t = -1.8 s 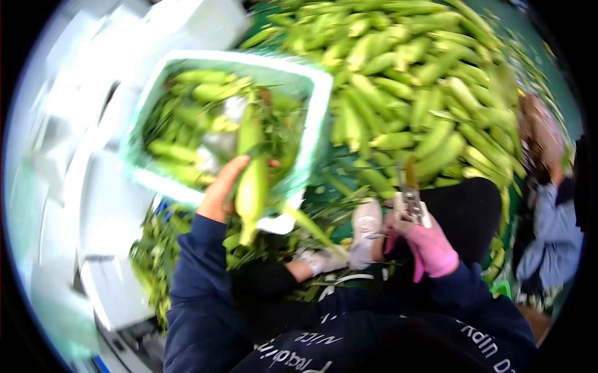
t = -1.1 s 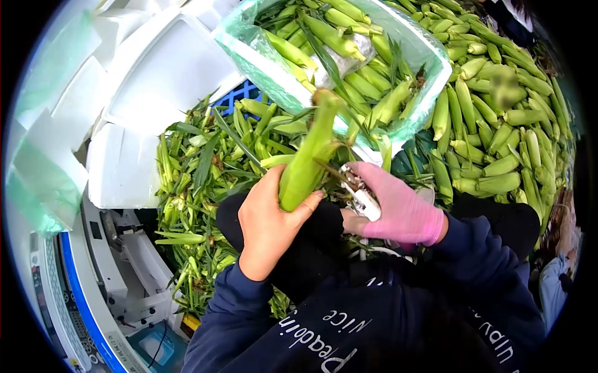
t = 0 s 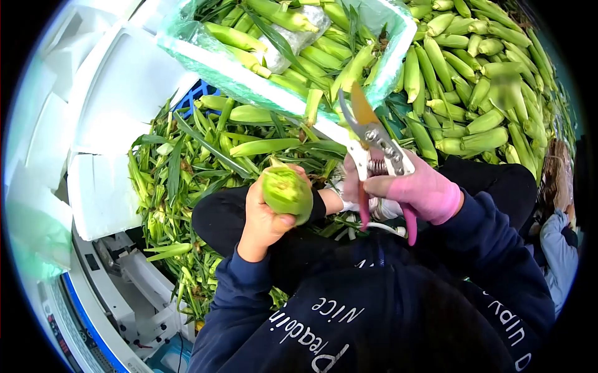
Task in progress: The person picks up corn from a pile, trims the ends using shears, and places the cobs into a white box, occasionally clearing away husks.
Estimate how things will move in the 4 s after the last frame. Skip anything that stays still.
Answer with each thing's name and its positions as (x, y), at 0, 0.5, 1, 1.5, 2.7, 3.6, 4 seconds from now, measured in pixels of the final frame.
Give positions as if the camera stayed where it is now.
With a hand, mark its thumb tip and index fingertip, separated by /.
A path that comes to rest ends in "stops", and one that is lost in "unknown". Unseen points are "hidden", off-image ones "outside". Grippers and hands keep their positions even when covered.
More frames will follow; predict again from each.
pink-handled pruning shears: (376, 149) (384, 158) (425, 149) (393, 162) (344, 181) (253, 121) (338, 185)
green ear of corn: (286, 191) (335, 188) (360, 162) (351, 176) (267, 176) (257, 280) (257, 220)
corn stalk end with pale husk: hidden hidden hidden hidden hidden (224, 55) (297, 154)
left hand: (297, 221)/(299, 173) (354, 210)/(336, 160) (234, 141)/(224, 136) (343, 186)/(331, 205) (235, 186)/(252, 162) (231, 289)/(289, 262) (211, 219)/(254, 184)
right hand: (371, 186)/(352, 172) (378, 192)/(365, 176) (416, 167)/(395, 160) (375, 189)/(366, 170) (335, 208)/(341, 164) (239, 127)/(242, 133) (329, 207)/(326, 191)

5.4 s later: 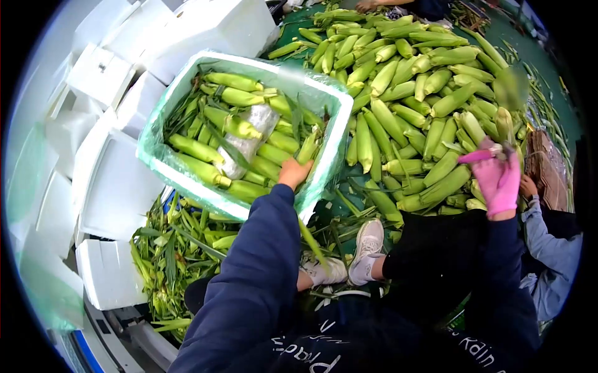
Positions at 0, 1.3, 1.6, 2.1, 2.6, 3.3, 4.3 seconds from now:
pink-handled pruning shears: (495, 151) (290, 270) (276, 301) (264, 281) (261, 312) (269, 287) (519, 139)
green ear of corn: (307, 149) (240, 291) (206, 266) (224, 268) (217, 313) (257, 303) (491, 134)
corn stalk end with pale husk: hidden hidden hidden hidden (271, 261) (279, 161) (279, 161)
loose green husk leaves: hidden hidden hidden hidden hidden (219, 291) (160, 220)
left hand: (309, 161)/(292, 160) (239, 291)/(244, 272) (165, 274)/(176, 262) (189, 290)/(197, 271) (183, 289)/(214, 276) (262, 315)/(250, 288) (170, 236)/(147, 227)
right hand: (509, 146)/(496, 140) (288, 301)/(283, 281) (276, 326)/(267, 304) (251, 299)/(259, 281) (276, 342)/(256, 325) (259, 310)/(264, 301) (509, 134)/(503, 126)

